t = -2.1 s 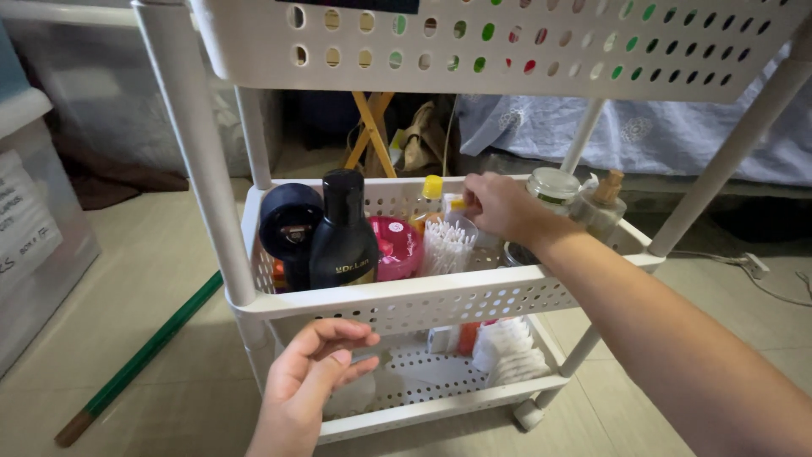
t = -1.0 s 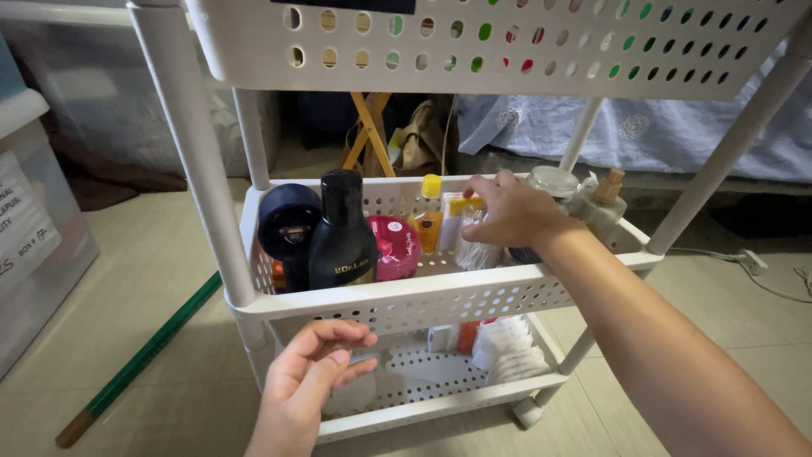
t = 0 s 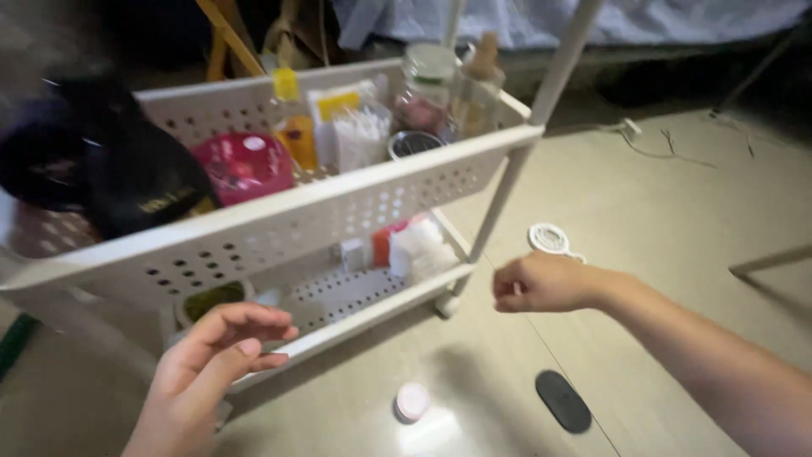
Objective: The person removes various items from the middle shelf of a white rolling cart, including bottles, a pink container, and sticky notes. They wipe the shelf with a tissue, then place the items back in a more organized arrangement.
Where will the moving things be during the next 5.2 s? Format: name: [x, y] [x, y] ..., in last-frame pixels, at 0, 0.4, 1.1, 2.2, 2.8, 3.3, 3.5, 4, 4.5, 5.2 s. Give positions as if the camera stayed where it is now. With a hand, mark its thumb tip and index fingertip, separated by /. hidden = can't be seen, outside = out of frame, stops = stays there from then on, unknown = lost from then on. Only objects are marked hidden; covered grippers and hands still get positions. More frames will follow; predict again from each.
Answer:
black oval case: [562, 401] [567, 405] [418, 412] [344, 361] [306, 38] [270, 72] [226, 49] [234, 76] [271, 56] [157, 68]
small round pale pink jar: [410, 402] [410, 402] [395, 399] hidden [380, 19] [395, 107] [337, 123] [312, 151] [306, 157] [306, 157]
left hand: [244, 343]/[268, 320] [305, 385]/[319, 356] [291, 376]/[303, 352] [337, 339]/[329, 276] [292, 27]/[268, 4] [281, 63]/[267, 47] [237, 44]/[218, 32] [232, 73]/[218, 51] [265, 76]/[236, 51] [101, 95]/outside
right hand: [500, 308]/[507, 302] [567, 416]/[598, 402] [424, 415]/[418, 398] [358, 359]/[337, 330] [401, 31]/[378, 3] [391, 131]/[390, 105] [335, 142]/[321, 103] [327, 177]/[308, 135] [313, 65]/[315, 50] [201, 80]/[191, 57]

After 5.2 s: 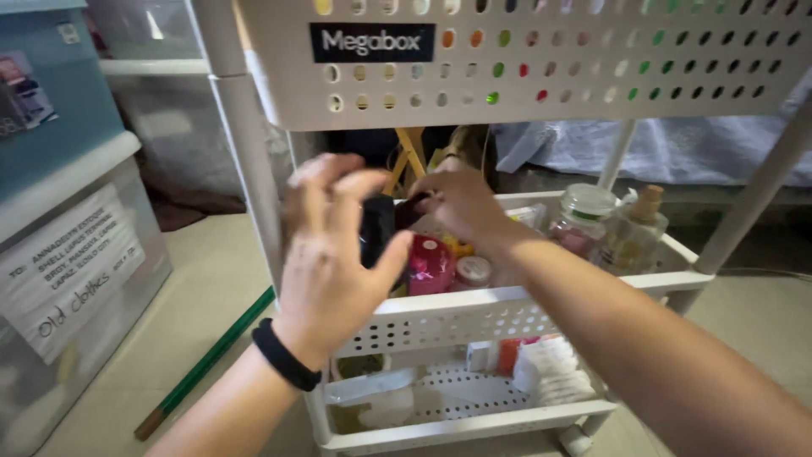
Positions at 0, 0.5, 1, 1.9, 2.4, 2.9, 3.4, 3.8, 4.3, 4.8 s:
black oval case: [411, 211] [396, 207] [407, 221] hidden hidden hidden hidden hidden hidden [418, 247]
small green and white item: hidden hidden hidden hidden hidden hidden hidden outside outside [455, 407]
left hand: [403, 236]/[379, 181] [393, 242]/[371, 192] [390, 242]/[369, 191] [393, 246]/[364, 191] [388, 245]/[357, 187] [358, 307]/[350, 280] outside outside outside [439, 436]/[457, 386]
right hand: [416, 209]/[413, 194] [396, 198]/[381, 183] [400, 214]/[392, 196] [398, 242]/[401, 233] [423, 295]/[397, 271] [452, 226]/[447, 216] outside outside outside [466, 418]/[452, 407]

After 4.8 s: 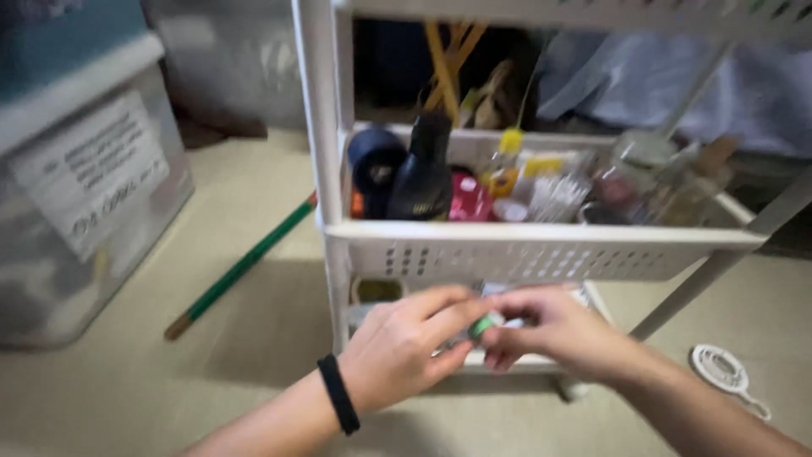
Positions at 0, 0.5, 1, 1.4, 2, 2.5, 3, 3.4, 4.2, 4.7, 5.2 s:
small green and white item: [482, 326] [470, 211] hidden hidden hidden hidden hidden hidden hidden hidden hidden
crumpled white tissue: outside outside outside outside outside outside outside outside [482, 318] [464, 331] [550, 331]
left hand: [467, 348]/[492, 304] [435, 243]/[460, 203] [439, 252]/[463, 221] [438, 256]/[462, 227] [442, 294]/[472, 273] outside/[477, 451] outside/[455, 455] outside/[440, 444] [414, 404]/[430, 399] [411, 406]/[428, 404] [458, 377]/[477, 369]
right hand: [491, 338]/[474, 329] [474, 219]/[469, 218] [459, 218]/[458, 235] [461, 219]/[458, 234] [480, 192]/[490, 205] outside/[511, 455] outside outside [484, 327]/[476, 313] [462, 331]/[463, 324] [548, 323]/[539, 314]

